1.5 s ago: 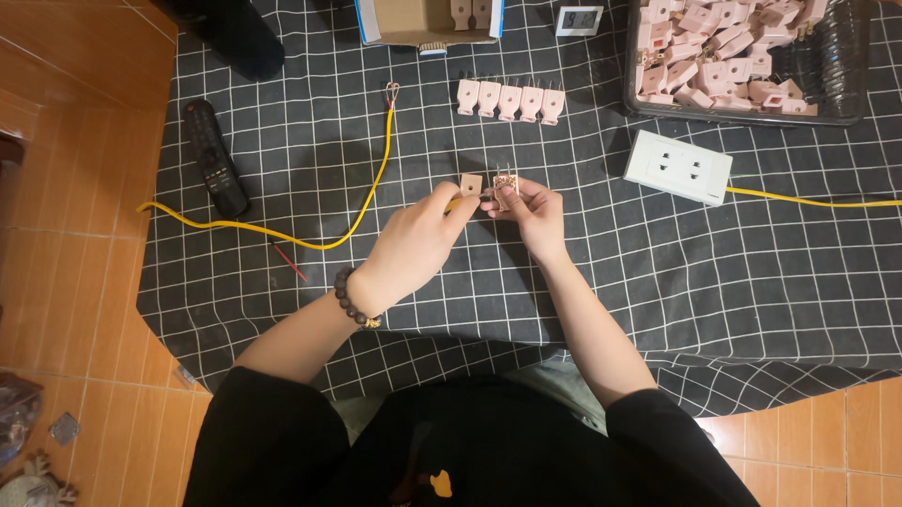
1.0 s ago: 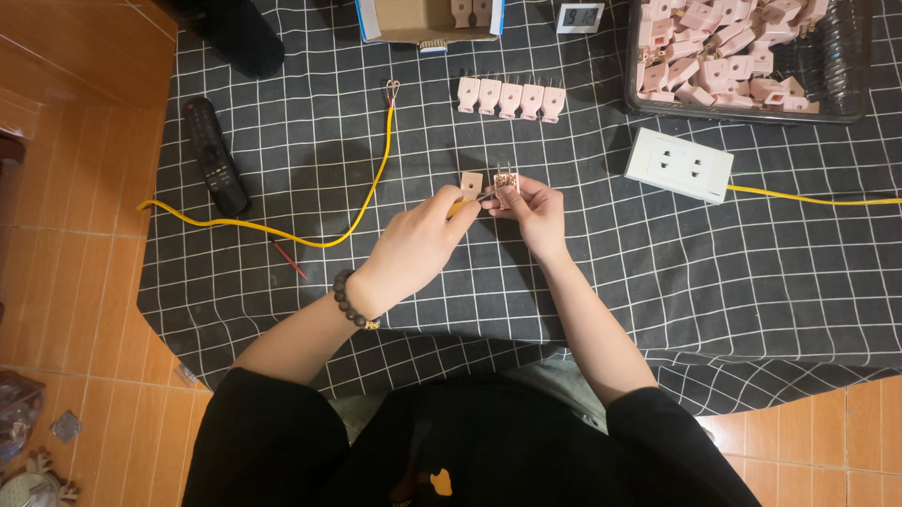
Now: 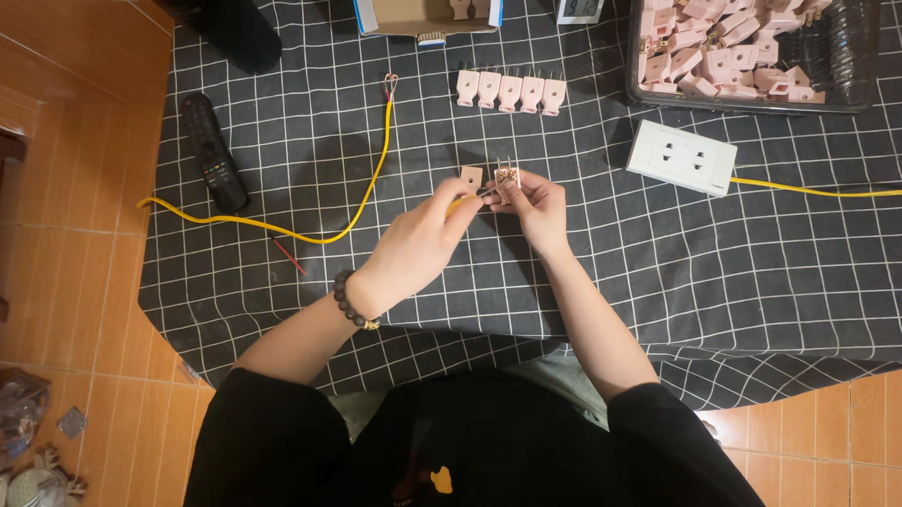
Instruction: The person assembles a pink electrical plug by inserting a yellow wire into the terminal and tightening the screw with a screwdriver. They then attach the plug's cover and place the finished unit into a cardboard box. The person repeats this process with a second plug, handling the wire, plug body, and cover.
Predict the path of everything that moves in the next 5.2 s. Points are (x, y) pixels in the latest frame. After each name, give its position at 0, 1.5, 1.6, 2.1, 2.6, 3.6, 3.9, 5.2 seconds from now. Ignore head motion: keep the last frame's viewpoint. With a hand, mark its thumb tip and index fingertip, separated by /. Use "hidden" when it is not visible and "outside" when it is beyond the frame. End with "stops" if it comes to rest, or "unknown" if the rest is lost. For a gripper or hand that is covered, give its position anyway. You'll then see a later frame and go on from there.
yellow-handled screwdriver: (462, 201) (468, 196) (467, 196) (447, 179) (412, 183) stops
open pink plug body: (506, 182) (508, 180) (508, 178) (517, 173) (529, 165) (537, 167) (539, 168) (536, 181)
brass plug pin with screw: (499, 169) (501, 170) (501, 168) (510, 163) (525, 152) (540, 153) (542, 152) (532, 168)
brass plug pin with screw: (510, 168) (511, 169) (511, 166) (520, 161) (536, 153) (547, 155) (548, 155) hidden
left hand: (463, 214)/(476, 204) (463, 203)/(467, 188) (468, 197)/(460, 190) (432, 182)/(432, 166) (468, 214)/(470, 203) (459, 339)/(490, 358) (636, 411)/(666, 441) (488, 194)/(490, 173)
right hand: (505, 179)/(498, 167) (505, 180)/(502, 165) (505, 180)/(502, 166) (515, 173)/(515, 155) (544, 158)/(531, 143) (555, 151)/(548, 148) (549, 150)/(545, 148) (548, 158)/(544, 158)

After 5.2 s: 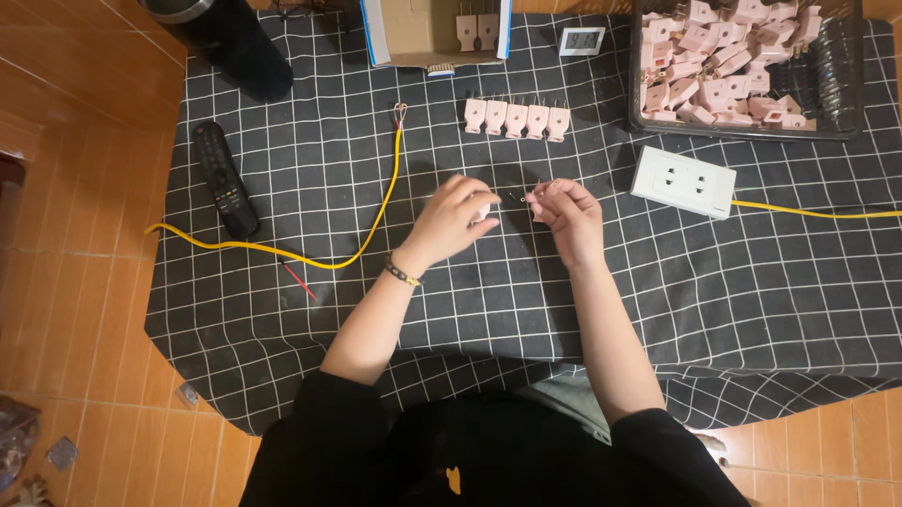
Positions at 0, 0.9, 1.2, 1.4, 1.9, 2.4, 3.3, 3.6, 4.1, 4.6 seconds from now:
open pink plug body: (540, 208) hidden hidden hidden hidden hidden hidden hidden (541, 190) (541, 190)
yellow wire with stripped ends: (326, 266) (326, 266) (327, 267) (331, 259) (337, 249) (337, 253) (340, 263) stops
brass plug pin with screw: (536, 196) (530, 200) (533, 200) (535, 199) (527, 193) (520, 198) (520, 199) (518, 200) stops
left hand: (494, 222)/(496, 202) (393, 166)/(381, 146) (406, 171)/(397, 149) (431, 178)/(433, 156) (484, 204)/(492, 196) (507, 202)/(509, 194) (494, 198)/(492, 193) (498, 205)/(499, 190) (499, 206)/(495, 179) (501, 209)/(502, 185)
right hand: (551, 187)/(548, 187) (539, 194)/(534, 193) (541, 194)/(536, 195) (545, 192)/(541, 195) (541, 193)/(538, 195) (528, 199)/(529, 200) (533, 194)/(533, 194) (529, 196)/(530, 194) (525, 200)/(528, 200) (518, 206)/(527, 200)

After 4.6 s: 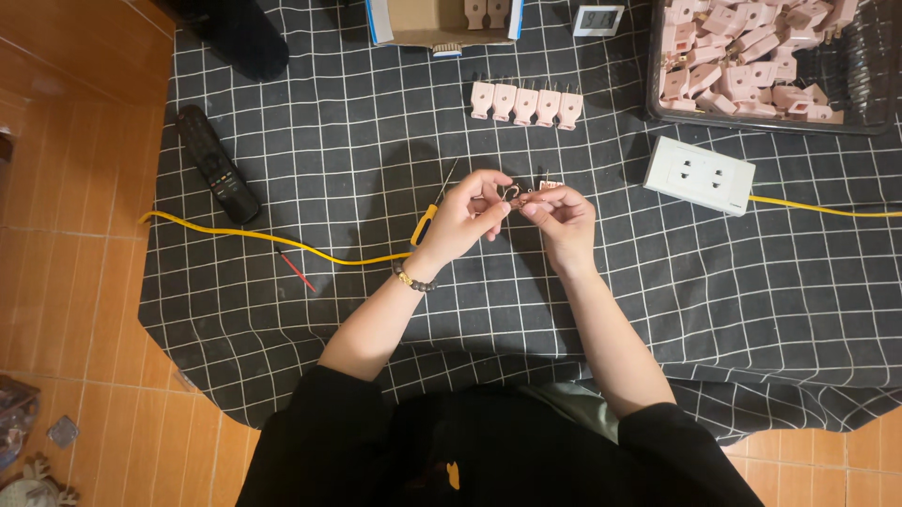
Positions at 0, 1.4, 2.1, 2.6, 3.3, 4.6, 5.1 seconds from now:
brass plug pin with screw: (520, 201) (513, 211) (505, 216) (513, 210) (523, 207) (517, 215) (519, 214)
left hand: (507, 207)/(509, 181) (506, 205)/(507, 208) (502, 209)/(503, 213) (506, 213)/(507, 211) (510, 213)/(514, 205) (496, 200)/(498, 191) (497, 199)/(501, 191)
right hand: (525, 203)/(534, 197) (511, 215)/(513, 212) (508, 223)/(507, 224) (518, 212)/(519, 211) (521, 206)/(526, 203) (517, 218)/(524, 214) (564, 184)/(557, 173)

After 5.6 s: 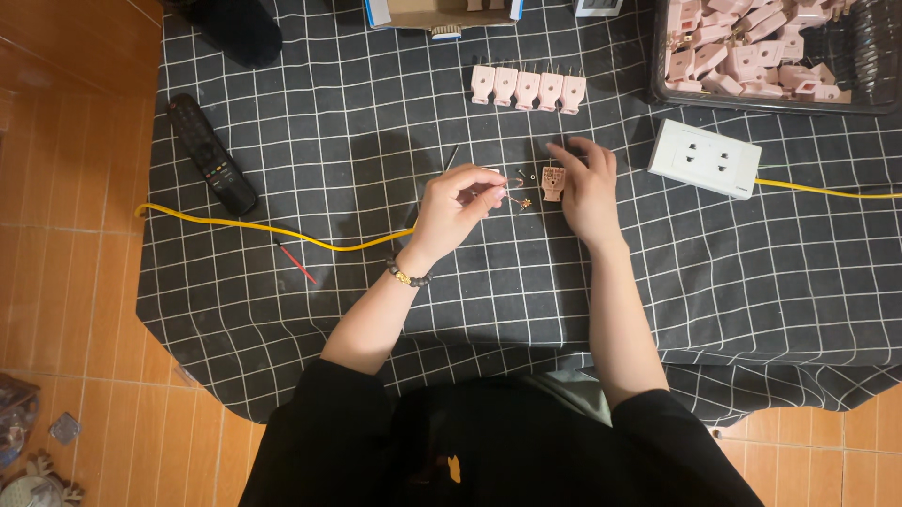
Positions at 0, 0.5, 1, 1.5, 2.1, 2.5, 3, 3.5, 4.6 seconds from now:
brass plug pin with screw: (524, 203) (527, 207) (526, 231) (512, 210) hidden hidden hidden (513, 204) (511, 202)
brass plug pin with screw: (548, 162) (561, 176) (546, 176) (530, 185) (519, 193) (526, 190) (526, 190) (542, 179) (542, 179)
left hand: (499, 189)/(504, 183) (502, 192)/(506, 188) (510, 210)/(515, 205) (511, 200)/(517, 182) (513, 200)/(508, 195) (515, 204)/(519, 190) (513, 205)/(514, 188) (504, 210)/(510, 196) (496, 199)/(492, 191)
right hand: (572, 169)/(552, 149) (562, 180)/(563, 177) (553, 172)/(563, 158) (532, 186)/(546, 169) (516, 198)/(520, 189) (526, 191)/(531, 182) (528, 192)/(532, 182) (549, 175)/(554, 164) (549, 174)/(551, 162)

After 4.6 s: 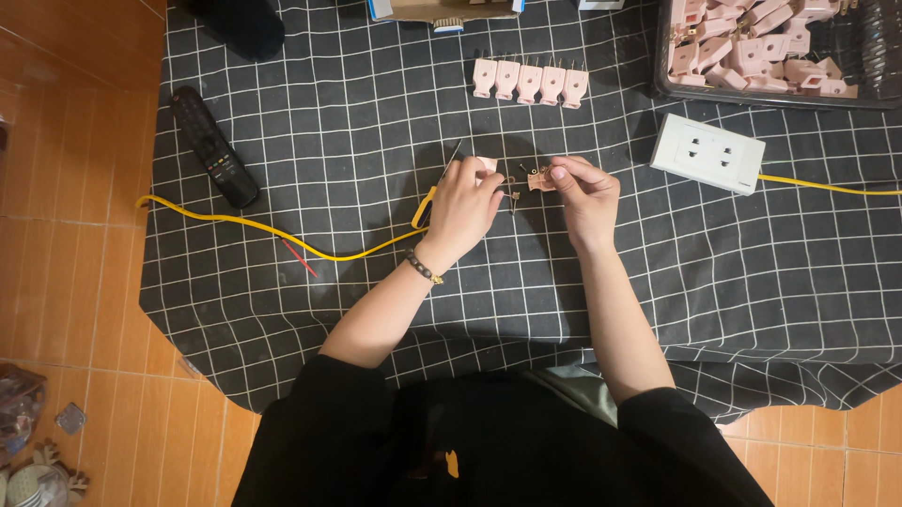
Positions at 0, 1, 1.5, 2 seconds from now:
yellow wire with stripped ends: (335, 258) (340, 238) stops
brass plug pin with screw: (514, 196) (532, 203) (527, 208) (522, 220)
brass plug pin with screw: (545, 172) (535, 180) (529, 190) (526, 199)
left hand: (499, 193)/(495, 184) (513, 191)/(517, 189) stops
right hand: (553, 168)/(555, 156) (540, 178)/(543, 165) (532, 188)/(530, 183) (529, 195)/(528, 195)

